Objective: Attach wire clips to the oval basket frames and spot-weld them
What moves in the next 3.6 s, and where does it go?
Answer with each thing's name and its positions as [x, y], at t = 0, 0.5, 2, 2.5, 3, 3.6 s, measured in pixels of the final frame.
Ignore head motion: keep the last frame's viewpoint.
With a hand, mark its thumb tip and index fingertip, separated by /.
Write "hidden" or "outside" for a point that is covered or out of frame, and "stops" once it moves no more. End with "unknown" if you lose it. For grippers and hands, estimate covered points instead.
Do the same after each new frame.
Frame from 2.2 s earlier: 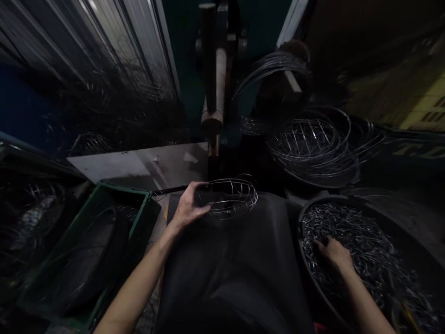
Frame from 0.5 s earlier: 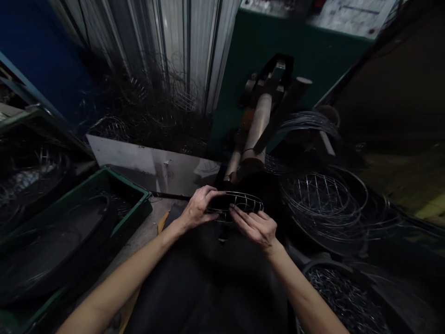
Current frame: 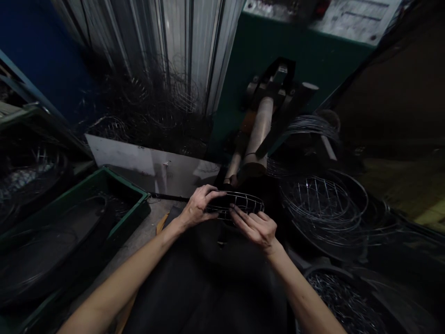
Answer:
oval wire basket frame: [234, 206] [235, 201] [218, 239] [216, 245] [228, 243] [229, 240]
small wire clip: hidden hidden hidden hidden [275, 275] [226, 242]
left hand: [216, 213]/[225, 194] [218, 204]/[226, 187] [207, 251]/[214, 238] [211, 270]/[220, 277] [217, 249]/[224, 228] [221, 248]/[225, 225]
right hand: [237, 217]/[229, 212] [239, 208]/[229, 204] [303, 319]/[309, 328] outside [278, 290]/[274, 273] [231, 251]/[230, 235]

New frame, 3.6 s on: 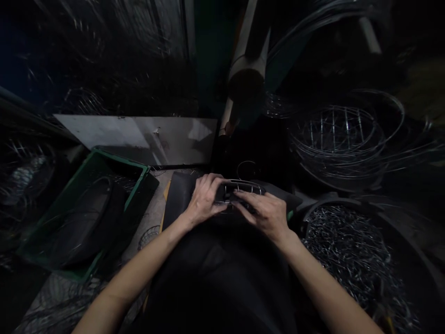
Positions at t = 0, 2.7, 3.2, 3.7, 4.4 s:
oval wire basket frame: [235, 194] [232, 211] stops
yellow-handled needle-nose pliers: [380, 310] hidden [319, 275] [319, 277] [320, 280]
left hand: [228, 202]/[229, 182] [224, 226]/[224, 211] [228, 226]/[236, 220] [234, 230]/[243, 225] [239, 231]/[242, 233]

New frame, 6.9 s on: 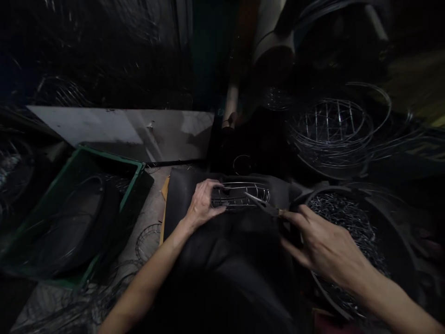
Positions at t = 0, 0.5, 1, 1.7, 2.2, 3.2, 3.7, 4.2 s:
oval wire basket frame: [236, 195] [242, 196] [239, 198] [241, 201] stops
yellow-handled needle-nose pliers: [282, 215] [287, 210] [287, 197] [290, 200] [295, 198] [297, 200] [297, 204] [299, 204]
left hand: [222, 203]/[221, 187] [233, 207]/[231, 190] [236, 205]/[235, 191] [240, 210]/[238, 193] [240, 210]/[238, 192] [244, 207]/[238, 193] stops
right hand: [289, 236]/[287, 216] [296, 213]/[295, 216] [293, 205]/[295, 202] [289, 215]/[293, 206] [308, 219]/[309, 210] [310, 225]/[316, 215] [310, 228]/[313, 222] [311, 235]/[313, 222]

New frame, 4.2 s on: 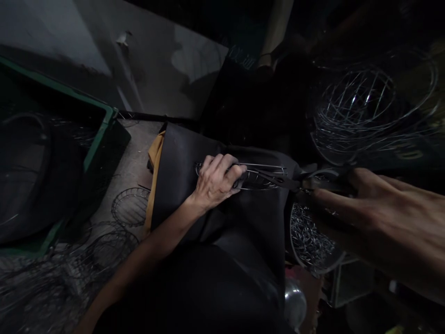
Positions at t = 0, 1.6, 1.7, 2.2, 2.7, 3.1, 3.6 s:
oval wire basket frame: [241, 176] [247, 168] [245, 171] [243, 187] [245, 187] [243, 183] [236, 183]
yellow-handled needle-nose pliers: [307, 185] [330, 183] [331, 183] [325, 188] [324, 187] [318, 196] [314, 199]
left hand: [243, 179]/[242, 168] [231, 168]/[238, 142] [232, 168]/[241, 142] [238, 178]/[258, 151] [242, 183]/[266, 148] [240, 183]/[263, 150] [243, 184]/[256, 163]

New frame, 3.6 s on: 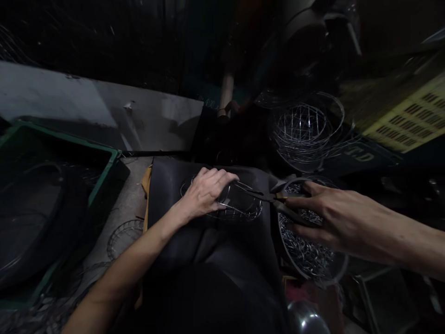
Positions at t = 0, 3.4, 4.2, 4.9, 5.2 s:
oval wire basket frame: [222, 199] [214, 178] [221, 173] [218, 175] [220, 166]
yellow-handled needle-nose pliers: [282, 202] [325, 240] [325, 240] hidden hidden
small wire clip: hidden hidden [220, 178] [216, 177] [216, 169]
left hand: [228, 199]/[234, 180] [201, 177]/[195, 161] [208, 177]/[209, 160] [207, 180]/[208, 162] [207, 176]/[210, 157]
right hand: [290, 220]/[277, 201] [282, 224]/[284, 213] [230, 189]/[225, 177] [221, 179]/[218, 176] [228, 174]/[218, 172]

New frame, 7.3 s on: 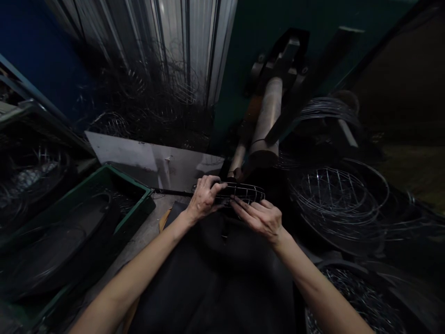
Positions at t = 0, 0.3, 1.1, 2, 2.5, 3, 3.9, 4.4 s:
oval wire basket frame: [234, 197] [237, 194] [238, 192] [236, 190] [237, 190] [235, 190] [228, 190] [224, 231]
left hand: [224, 201]/[227, 185] [229, 200]/[230, 184] [232, 196]/[231, 180] [232, 193]/[230, 178] [228, 194]/[229, 178] [226, 194]/[227, 177] [208, 195]/[207, 175] [209, 237]/[214, 212]
right hand: [242, 207]/[230, 203] [246, 208]/[235, 203] [248, 202]/[234, 198] [246, 200]/[235, 196] [244, 199]/[234, 196] [242, 202]/[231, 196] unknown

